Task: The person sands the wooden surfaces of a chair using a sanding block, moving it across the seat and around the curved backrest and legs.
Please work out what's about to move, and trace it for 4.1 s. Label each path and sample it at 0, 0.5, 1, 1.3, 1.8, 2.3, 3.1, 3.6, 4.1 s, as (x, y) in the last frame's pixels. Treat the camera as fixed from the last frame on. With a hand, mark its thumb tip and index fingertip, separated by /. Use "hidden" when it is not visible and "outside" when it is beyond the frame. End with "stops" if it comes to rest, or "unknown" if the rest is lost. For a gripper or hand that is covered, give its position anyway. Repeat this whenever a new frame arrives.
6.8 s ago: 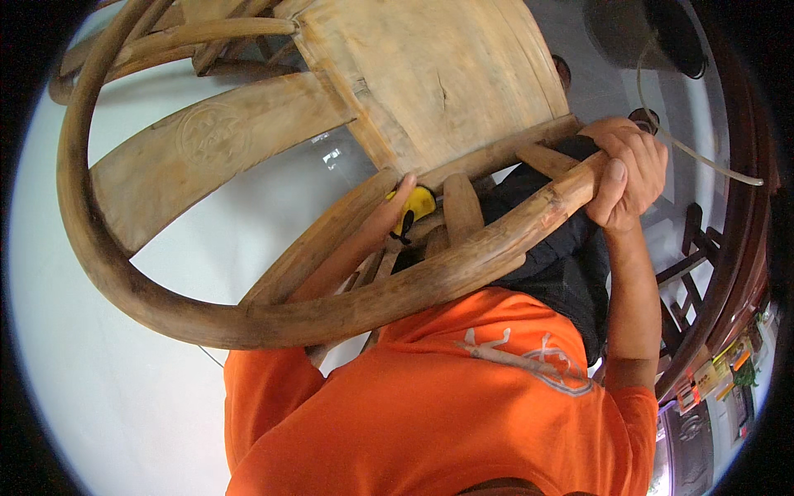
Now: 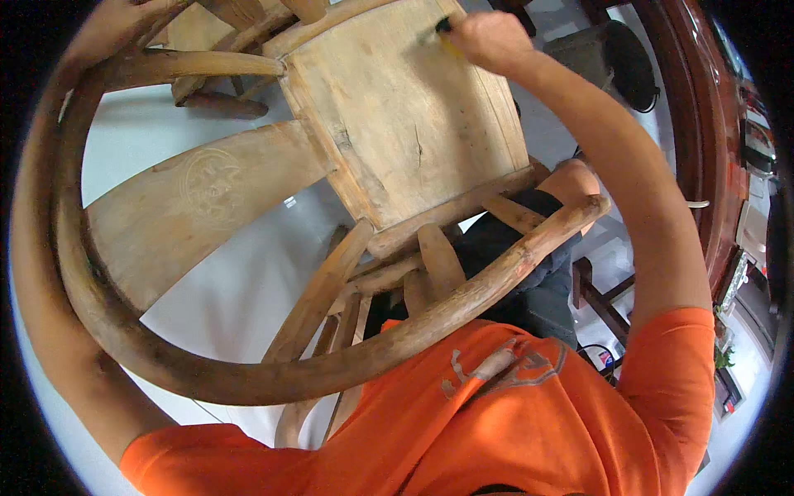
yellow and grey cloth: (447, 33) (462, 31) (476, 164) (490, 169) (450, 39) (479, 142) (467, 86) (392, 59) (460, 31)
wooden chair with curved backrest: hidden (349, 175) (385, 189) (414, 174) (433, 143) (426, 133) (409, 149) (422, 150) (407, 154)
right hand: (460, 38)/(466, 32) outside (528, 179)/(524, 154) (566, 168)/(567, 172) (563, 187)/(570, 192) (565, 186)/(574, 189) (568, 184)/(575, 185) (571, 179)/(577, 187) (568, 181)/(571, 183)

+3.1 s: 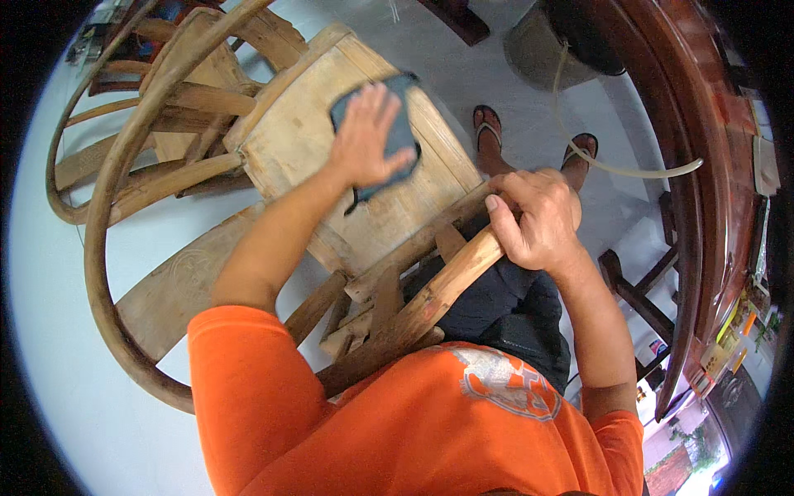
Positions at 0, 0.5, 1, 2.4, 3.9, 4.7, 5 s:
yellow and grey cloth: (375, 134) (310, 130) (358, 80) (341, 95) (316, 93) stops
left hand: (408, 152)/(394, 100) (338, 103)/(282, 104) (398, 66)/(347, 44) (359, 91)/(324, 62) (391, 86)/(351, 61) (375, 77)/(336, 51) (386, 78)/(347, 60)

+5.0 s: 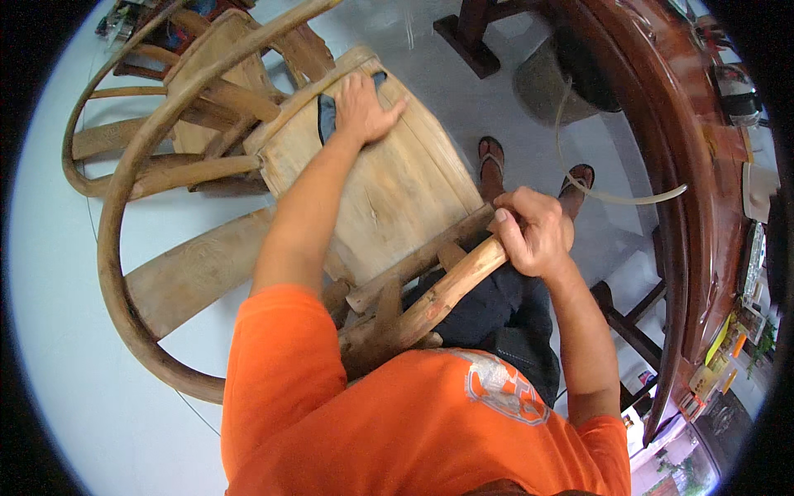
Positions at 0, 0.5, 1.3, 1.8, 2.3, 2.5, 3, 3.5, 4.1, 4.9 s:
yellow and grey cloth: (341, 109) (335, 111) (356, 87) (302, 148) (370, 192) (377, 185) (418, 190) (412, 184) (418, 206) (384, 214)
left hand: (404, 102)/(369, 81) (384, 98)/(345, 85) (419, 93)/(390, 62) (324, 136)/(293, 128) (404, 216)/(380, 176) (408, 219)/(404, 173) (434, 218)/(440, 179) (420, 235)/(439, 196) (402, 255)/(443, 222) (391, 261)/(415, 213)

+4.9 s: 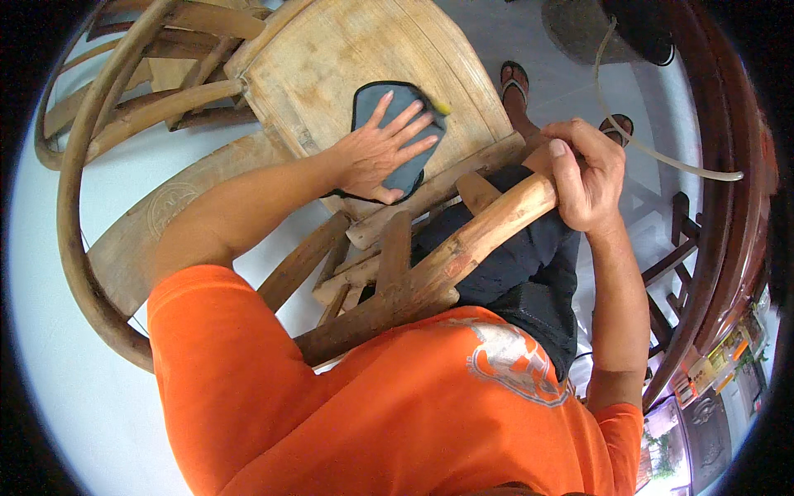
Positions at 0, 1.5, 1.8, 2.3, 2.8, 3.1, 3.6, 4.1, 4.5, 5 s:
yellow and grey cloth: (395, 136) (469, 78) (411, 136) (430, 121) (386, 5) (409, 120) (351, 23) (350, 61) (336, 130) (288, 67)
wooden chair with curved backrest: (313, 159) (307, 161) (311, 160) (326, 154) (331, 162) (318, 154) (327, 162) (333, 155) (330, 154) (314, 157)
left hand: (401, 191)/(432, 136) (517, 111)/(521, 65) (404, 190)/(437, 159) (428, 177)/(453, 131) (443, 21)/outside (447, 161)/(432, 110) (406, 33)/(350, 7) (399, 63)/(336, 38) (383, 127)/(324, 109) (329, 45)/(270, 56)

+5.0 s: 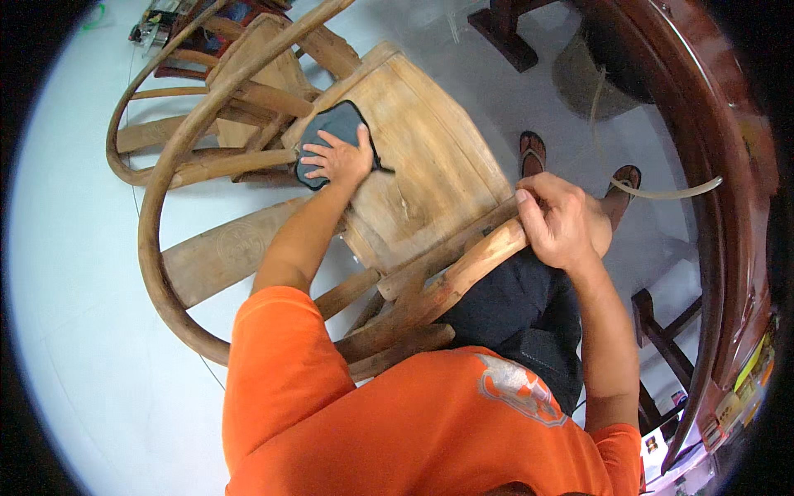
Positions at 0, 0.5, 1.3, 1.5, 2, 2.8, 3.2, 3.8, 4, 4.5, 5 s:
yellow and grey cloth: (335, 144) (416, 97) (444, 189) (522, 207) (624, 250) (619, 226) (609, 234) (522, 219) (510, 214) (488, 177) (506, 203)
wooden chair with curved backrest: (347, 217) (337, 214) (336, 222) (336, 222) (344, 220) (346, 197) (342, 192) (332, 180) (334, 175) (339, 148) (342, 169)
left hand: (367, 127)/(321, 133) (457, 123)/(432, 87) (472, 161)/(454, 168) (532, 220)/(514, 222) (385, 343)/(359, 293) (372, 318)/(336, 304) (401, 319)/(372, 306) (394, 312)/(364, 292) (385, 306)/(354, 288) (368, 264)/(331, 246) (362, 282)/(332, 265)
right hand: (521, 195)/(523, 194) (524, 192)/(525, 193) (533, 192)/(549, 159) (513, 216)/(534, 150) (650, 236)/(641, 210) (644, 200)/(635, 197) (629, 210)/(623, 206) (508, 183)/(522, 170) (484, 170)/(505, 163) (465, 134)/(481, 130) (509, 154)/(506, 143)

